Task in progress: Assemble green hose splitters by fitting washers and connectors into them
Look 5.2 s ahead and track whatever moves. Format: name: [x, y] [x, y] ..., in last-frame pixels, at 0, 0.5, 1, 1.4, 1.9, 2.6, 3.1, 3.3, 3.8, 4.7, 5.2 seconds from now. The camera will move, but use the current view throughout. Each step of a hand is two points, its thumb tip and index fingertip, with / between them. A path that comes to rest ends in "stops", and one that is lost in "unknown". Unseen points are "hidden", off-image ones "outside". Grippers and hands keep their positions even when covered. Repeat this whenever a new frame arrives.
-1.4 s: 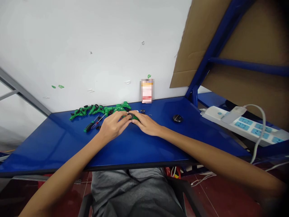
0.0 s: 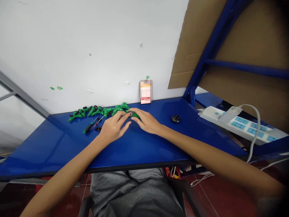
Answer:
green hose splitter with black fittings: [134, 115] [134, 115] [130, 117] [129, 120] [128, 122] [130, 123] [129, 124] [125, 119] [129, 118] [130, 115] [127, 113]
left hand: [129, 122]/[132, 114] [129, 122]/[132, 115] [128, 122]/[129, 114] [130, 124]/[133, 117] [131, 125]/[134, 118] [130, 125]/[134, 118] [131, 126]/[134, 119] [129, 122]/[130, 115] [128, 120]/[128, 115] [125, 119]/[125, 112] [123, 117]/[123, 112]
right hand: [132, 118]/[127, 111] [132, 119]/[127, 112] [131, 120]/[126, 115] [132, 122]/[128, 117] [131, 125]/[129, 120] [132, 123]/[130, 120] [132, 124]/[131, 122] [131, 126]/[127, 118] [130, 124]/[128, 117] [131, 122]/[130, 116] [129, 125]/[130, 116]

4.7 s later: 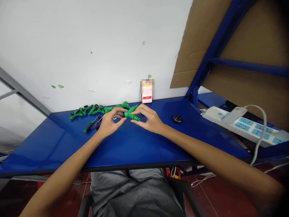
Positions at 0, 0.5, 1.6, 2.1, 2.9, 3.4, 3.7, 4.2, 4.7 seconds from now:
green hose splitter with black fittings: [131, 114] [128, 112] [132, 112] [132, 113] [133, 113] [134, 114] [134, 115] [133, 117] [132, 120]
left hand: [126, 118]/[126, 111] [124, 117]/[124, 111] [126, 118]/[126, 111] [126, 119]/[127, 112] [127, 120]/[127, 114] [128, 120]/[127, 114] [127, 120]/[127, 114] [127, 117]/[127, 118] [130, 122]/[130, 118]

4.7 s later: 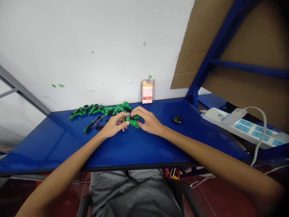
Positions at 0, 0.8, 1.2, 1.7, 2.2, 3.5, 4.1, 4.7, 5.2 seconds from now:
green hose splitter with black fittings: [133, 121] [127, 110] [127, 110] [128, 114] [128, 116] [133, 117] [134, 119] [131, 118] [140, 110]
left hand: [131, 122]/[130, 118] [124, 114]/[120, 108] [124, 115]/[120, 109] [125, 118]/[121, 112] [126, 120]/[123, 114] [128, 119]/[129, 116] [130, 123]/[130, 116] [128, 122]/[127, 116] [117, 111]/[117, 110]
right hand: [135, 121]/[131, 118] [132, 119]/[134, 116] [133, 118]/[136, 117] [136, 118]/[137, 117] [134, 119]/[133, 117] [134, 118]/[136, 119] [135, 121]/[135, 122] [133, 123]/[132, 113] [138, 113]/[139, 105]

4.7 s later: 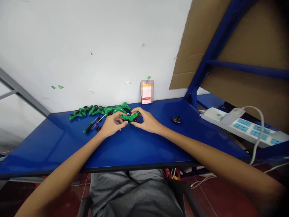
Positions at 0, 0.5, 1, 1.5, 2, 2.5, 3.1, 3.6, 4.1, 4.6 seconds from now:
green hose splitter with black fittings: [131, 118] [139, 110] [157, 109] [163, 109] [163, 110] [163, 110] [163, 110] [162, 109] [158, 109] [130, 117]
left hand: [128, 122]/[126, 117] [116, 112]/[117, 110] [108, 111]/[109, 112] [103, 109]/[103, 111] [104, 118]/[102, 119] [97, 108]/[96, 111] [93, 118]/[90, 120] [97, 120]/[94, 121] [104, 114]/[103, 116] [132, 124]/[131, 118]
right hand: [132, 123]/[132, 114] [137, 114]/[138, 105] [154, 107]/[153, 101] [162, 108]/[160, 106] [161, 107]/[159, 107] [160, 107]/[159, 106] [159, 107]/[158, 107] [160, 115]/[157, 107] [156, 115]/[154, 107] [133, 124]/[128, 110]

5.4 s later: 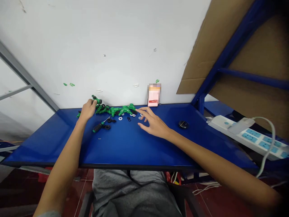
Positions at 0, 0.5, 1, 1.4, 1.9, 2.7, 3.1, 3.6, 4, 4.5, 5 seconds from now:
green hose splitter with black fittings: [95, 102] [91, 109] [94, 110] stops
bare green hose splitter body: [115, 111] [115, 111] [115, 111] [115, 111] [117, 110] [139, 132] stops
left hand: [96, 101]/[96, 105] [93, 107]/[94, 109] [116, 116]/[116, 111] [113, 111]/[114, 109] [116, 105]/[116, 106] [134, 129]/[132, 131] [134, 126]/[133, 128] [121, 115]/[121, 116] [118, 118]/[121, 120] [108, 118]/[110, 120] [106, 119]/[107, 120]
right hand: [140, 124]/[134, 110] [140, 125]/[135, 119] [140, 125]/[136, 123] [140, 126]/[137, 124] [141, 123]/[136, 119] [142, 125]/[142, 128] [145, 121]/[142, 123] [147, 116]/[143, 117] [141, 119]/[140, 121] [144, 119]/[144, 119] [144, 119]/[141, 117]

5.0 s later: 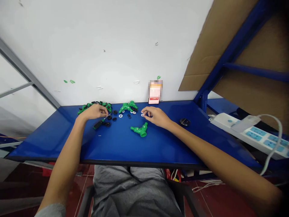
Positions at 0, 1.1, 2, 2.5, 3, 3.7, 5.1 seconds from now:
small white washer: [143, 115] [138, 117] [135, 120] hidden hidden [134, 118] hidden
black threaded connector: [109, 118] [123, 117] [132, 119] [133, 121] [132, 122] [134, 118] [136, 122]
left hand: [106, 116]/[106, 117] [122, 121]/[128, 116] [134, 123]/[135, 117] [135, 125]/[136, 119] [135, 126]/[135, 122] [137, 121]/[134, 116] [138, 125]/[139, 119]
right hand: [144, 116]/[141, 114] [137, 119]/[139, 119] [136, 122]/[135, 123] [138, 123]/[134, 123] [139, 126]/[133, 125] [135, 117]/[134, 116] [134, 123]/[134, 123]

